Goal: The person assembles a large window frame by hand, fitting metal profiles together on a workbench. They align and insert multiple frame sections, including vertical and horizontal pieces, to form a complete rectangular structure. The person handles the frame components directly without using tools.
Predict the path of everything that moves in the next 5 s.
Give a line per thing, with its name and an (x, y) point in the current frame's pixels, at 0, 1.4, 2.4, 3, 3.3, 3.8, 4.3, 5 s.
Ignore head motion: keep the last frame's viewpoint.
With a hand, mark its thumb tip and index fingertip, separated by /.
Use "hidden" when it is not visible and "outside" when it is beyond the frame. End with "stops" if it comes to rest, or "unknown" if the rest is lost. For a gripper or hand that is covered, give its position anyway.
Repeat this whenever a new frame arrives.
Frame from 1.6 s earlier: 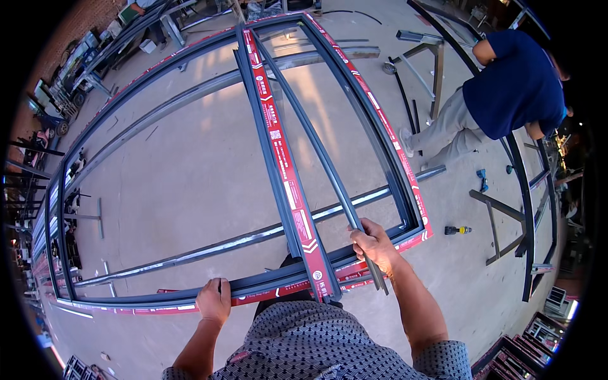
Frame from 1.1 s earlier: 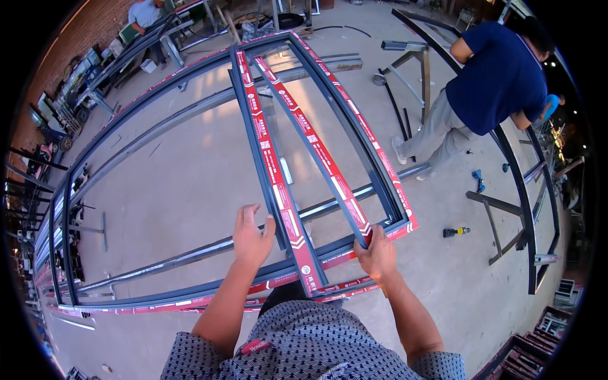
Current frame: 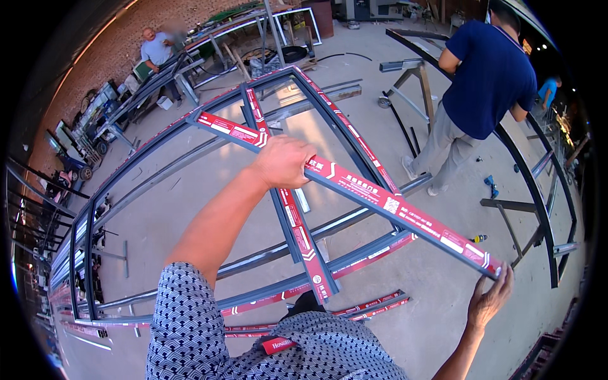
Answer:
metal profile strip with red film: (337, 176) (345, 173) (346, 162) (351, 171) (352, 167) (354, 164) (357, 162) (364, 168)
left hand: (310, 172)/(306, 159) (345, 143)/(348, 156) (354, 150)/(355, 157) (361, 155)/(360, 162) (362, 155)/(357, 159) (363, 152)/(360, 158) (365, 150)/(362, 163) (368, 154)/(369, 164)
right hand: (489, 279)/(505, 263) (398, 275)/(395, 270) (390, 235)/(389, 237) (405, 235)/(410, 228) (414, 272)/(418, 265) (402, 285)/(403, 279) (403, 277)/(407, 270) (414, 231)/(427, 225)

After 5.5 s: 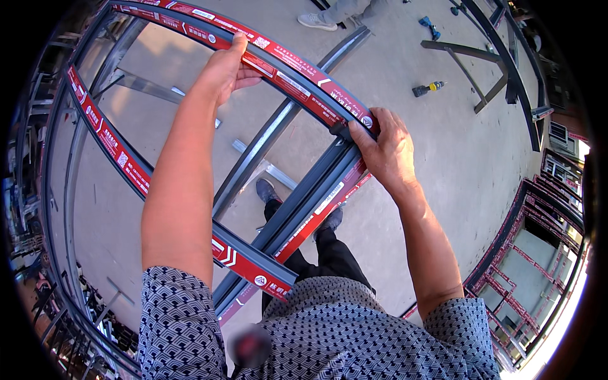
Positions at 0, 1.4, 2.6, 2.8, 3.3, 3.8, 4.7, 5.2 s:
metal profile strip with red film: (249, 59) (232, 41) (198, 39) (197, 48) (176, 46) (178, 44) (172, 32) (163, 35)
left hand: (241, 33)/(254, 53) (248, 45)/(234, 64) (254, 65)/(241, 94) (254, 63)/(245, 97) (257, 73)/(251, 104) (266, 74)/(255, 102) (286, 76)/(267, 93) (308, 82)/(288, 108)
right hand: (353, 124)/(370, 115) (328, 123)/(339, 116) (341, 148)/(352, 141) (342, 148)/(353, 140) (320, 37)/(321, 36) outside (123, 41)/(117, 52) (120, 37)/(112, 48)

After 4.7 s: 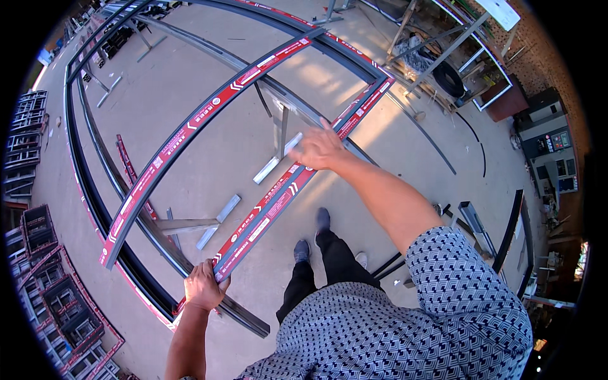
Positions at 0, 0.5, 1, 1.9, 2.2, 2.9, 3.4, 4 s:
metal profile strip with red film: (290, 176) (305, 159) (310, 168) (316, 168) (317, 170) (315, 174) (308, 151) (300, 115)
metal profile strip with red film: (185, 131) (185, 131) (185, 131) (185, 131) (185, 131) (233, 99) (234, 91) (326, 87)
dark gray metal profile strip: (190, 137) (190, 137) (190, 137) (190, 137) (190, 137) (228, 96) (226, 86) (320, 79)
left hand: (226, 278)/(213, 264) (223, 292)/(204, 276) (222, 300)/(203, 282) (246, 274)/(221, 261) (199, 155)/(170, 132) (192, 157)/(177, 152) (185, 161)/(167, 154) (288, 161)/(264, 146)
right hand: (282, 129)/(287, 112) (309, 110)/(310, 95) (329, 110)/(336, 112) (339, 109)/(347, 115) (345, 108)/(353, 113) (345, 108)/(350, 113) (347, 112)/(348, 108) (396, 191)/(394, 189)

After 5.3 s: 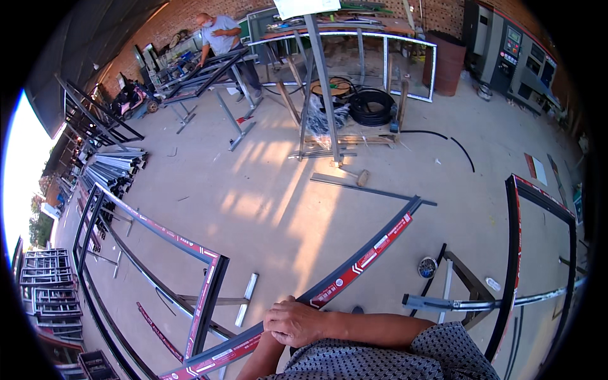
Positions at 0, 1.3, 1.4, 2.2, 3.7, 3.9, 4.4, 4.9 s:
metal profile strip with red film: (318, 299) (239, 196) (239, 189) (180, 187) (123, 190) (113, 188) (106, 186) (102, 189)
dark gray metal profile strip: (315, 291) (237, 190) (235, 184) (173, 178) (121, 183) (111, 183) (104, 180) (99, 185)
left hand: (300, 317)/(292, 311) (258, 197)/(257, 197) (256, 193)/(255, 194) (190, 168)/(187, 167) (123, 179)/(119, 176) (116, 179)/(109, 178) (116, 194)/(114, 198) (109, 196)/(109, 199)
right hand: (276, 334)/(270, 329) (245, 180)/(236, 180) (241, 174)/(232, 174) (200, 152)/(195, 150) (152, 157)/(153, 152) (144, 160)/(146, 156) (122, 167)/(124, 163) (109, 178)/(113, 174)

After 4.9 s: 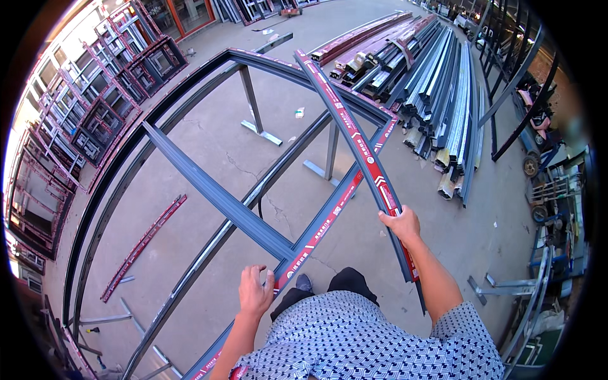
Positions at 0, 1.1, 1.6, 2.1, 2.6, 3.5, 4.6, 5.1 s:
metal profile strip with red film: (365, 152) (364, 133) (364, 134) (368, 136) (362, 128) (269, 135) (212, 204) (210, 183)
dark gray metal profile strip: (371, 150) (370, 135) (370, 138) (379, 137) (374, 130) (342, 105) stops
left hand: (271, 274)/(263, 269) (262, 242)/(256, 244) (255, 245)/(250, 246) (256, 243)/(252, 244) (259, 243)/(253, 245) (249, 212)/(235, 203) (240, 190)/(232, 201) (221, 173)/(217, 181)
right hand: (380, 214)/(396, 215) (386, 178)/(392, 165) (396, 172)/(395, 168) (402, 158)/(403, 157) (393, 159)/(397, 161) (388, 173)/(383, 153) (303, 210)/(291, 190) (290, 217)/(280, 204)

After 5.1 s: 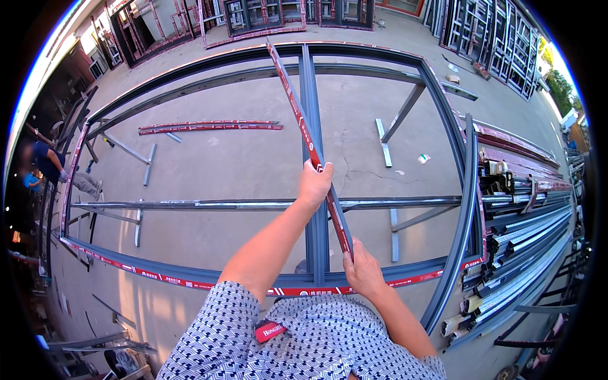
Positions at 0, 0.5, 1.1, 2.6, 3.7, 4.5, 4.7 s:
metal profile strip with red film: (316, 161) (318, 161) (311, 166) (303, 190) (308, 187) (315, 187) (316, 186)
left hand: (333, 163)/(323, 162) (333, 181)/(320, 174) (326, 192)/(314, 183) (316, 191)/(307, 185) (318, 191)/(315, 192) (335, 199)/(312, 190) (336, 199)/(312, 190)
right hand: (347, 255)/(351, 238) (328, 244)/(332, 231) (319, 252)/(323, 239) (384, 262)/(384, 258) (385, 267)/(385, 264) (320, 279)/(341, 280) (319, 278)/(341, 283)

